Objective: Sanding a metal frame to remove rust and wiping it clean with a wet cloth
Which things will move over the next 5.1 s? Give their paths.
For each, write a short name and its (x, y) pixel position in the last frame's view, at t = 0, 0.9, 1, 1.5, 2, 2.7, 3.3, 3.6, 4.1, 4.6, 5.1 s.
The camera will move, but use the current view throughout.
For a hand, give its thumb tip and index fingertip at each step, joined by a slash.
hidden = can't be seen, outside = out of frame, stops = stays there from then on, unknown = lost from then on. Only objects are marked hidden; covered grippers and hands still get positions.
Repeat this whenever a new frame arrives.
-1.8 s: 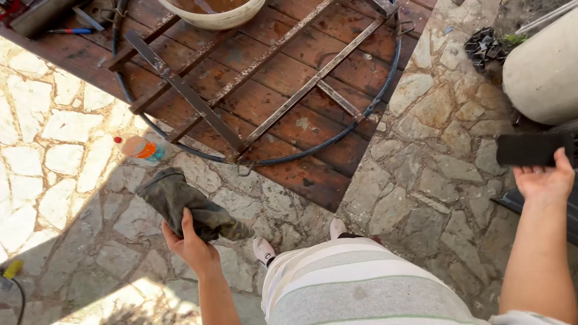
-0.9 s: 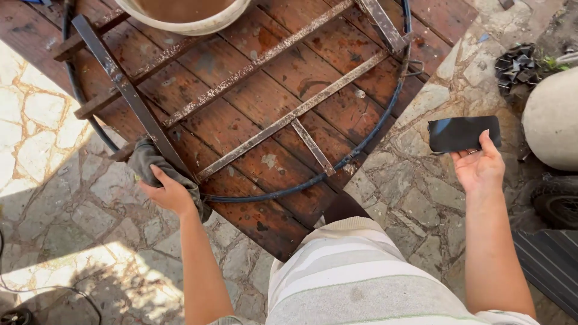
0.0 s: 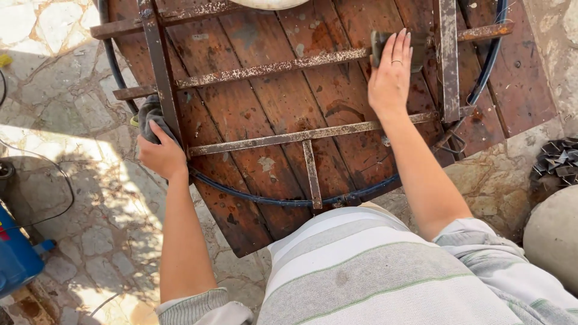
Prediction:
dark sandpaper sheet: (397, 51) (342, 49) (361, 55) (397, 41) (347, 54) (346, 53) (394, 39) (395, 48) (368, 47) (348, 57) (394, 51)
right hand: (378, 60)/(394, 34) (304, 78)/(346, 37) (318, 74)/(362, 41) (350, 51)/(402, 25) (308, 85)/(342, 41) (304, 80)/(344, 39) (346, 47)/(399, 22) (354, 59)/(403, 31) (319, 63)/(370, 30) (307, 85)/(343, 42) (347, 75)/(394, 36)

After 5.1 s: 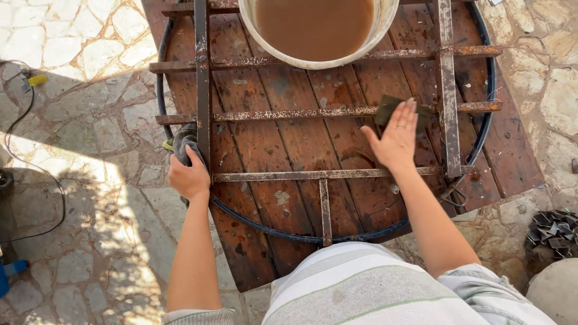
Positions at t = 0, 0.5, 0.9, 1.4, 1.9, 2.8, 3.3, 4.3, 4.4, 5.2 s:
dark sandpaper sheet: (403, 114) (397, 103) (390, 101) (368, 118) (396, 118) (403, 102) (385, 113) (361, 103) (343, 117) (315, 117)
right hand: (361, 129)/(402, 103) (355, 113)/(396, 89) (346, 115)/(388, 89) (325, 140)/(363, 106) (356, 136)/(394, 106) (359, 118)/(401, 90) (348, 133)/(389, 107) (320, 122)/(360, 90) (310, 142)/(344, 105) (281, 146)/(310, 107)

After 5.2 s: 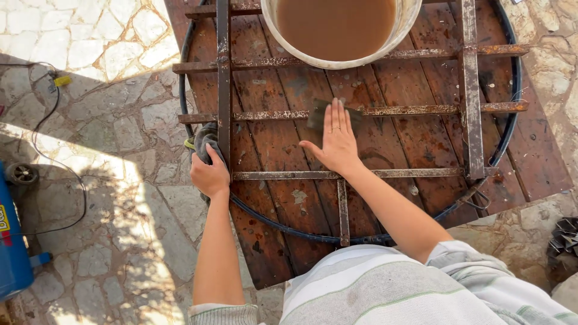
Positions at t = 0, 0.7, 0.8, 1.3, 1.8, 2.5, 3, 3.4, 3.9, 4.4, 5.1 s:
dark sandpaper sheet: (334, 117) (326, 108) (326, 121) (349, 116) (341, 104) (366, 113) (348, 102) (331, 106) (332, 108) (357, 116) (372, 105)
right hand: (299, 145)/(329, 107) (288, 136)/(321, 99) (292, 147)/(323, 111) (318, 141)/(351, 106) (305, 128)/(338, 94) (335, 138)/(369, 104) (313, 126)/(347, 90) (297, 135)/(328, 94) (300, 136)/(331, 99) (328, 144)/(361, 111) (338, 131)/(373, 98)

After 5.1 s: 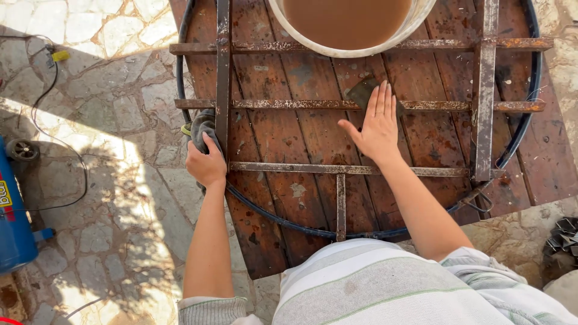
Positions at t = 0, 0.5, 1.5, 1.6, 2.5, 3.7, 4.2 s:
dark sandpaper sheet: (374, 97) (409, 99) (437, 96) (442, 97) (422, 95) (333, 98) (335, 112)
right hand: (337, 123)/(376, 89) (374, 124)/(414, 95) (400, 108)/(448, 97) (408, 108)/(460, 87) (376, 109)/(420, 83) (295, 131)/(327, 91) (299, 145)/(330, 106)

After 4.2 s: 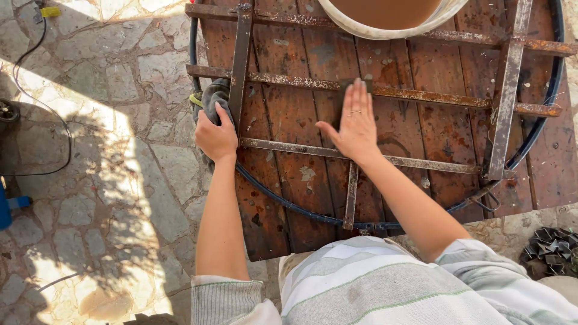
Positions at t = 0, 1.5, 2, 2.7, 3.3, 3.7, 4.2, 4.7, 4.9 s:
dark sandpaper sheet: (356, 93) (288, 83) (290, 91) (288, 73) (345, 75) (346, 74) (282, 65) (280, 77) (260, 69)
gray cloth with green trim: (215, 101) (210, 116) (199, 116) (134, 14) (192, 18) (200, 10) stops
left hand: (214, 105)/(214, 120) (226, 111)/(221, 109) (203, 107)/(212, 120) (158, 7)/(164, 20) (207, 33)/(201, 36) (200, 30)/(196, 26) (199, 29)/(193, 21) stops
right hand: (315, 124)/(350, 86) (248, 92)/(293, 65) (256, 104)/(294, 77) (255, 70)/(300, 65) (312, 65)/(359, 71) (307, 71)/(357, 65) (235, 86)/(282, 58) (242, 111)/(280, 68) (220, 97)/(262, 56)

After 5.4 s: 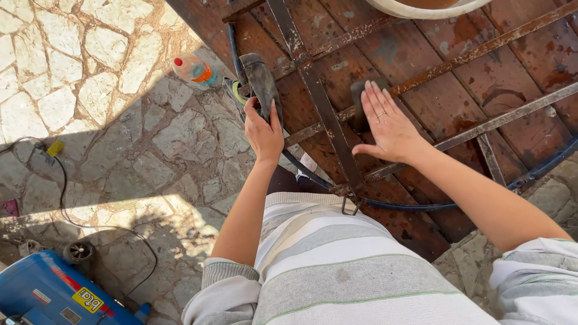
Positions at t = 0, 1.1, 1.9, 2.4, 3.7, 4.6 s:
dark sandpaper sheet: (369, 102) (354, 95) (383, 88) (375, 81) (434, 72) (422, 74)
right hand: (351, 157)/(362, 96) (329, 146)/(340, 86) (364, 148)/(367, 89) (339, 125)/(364, 72) (376, 99)/(423, 58) (372, 115)/(411, 65)

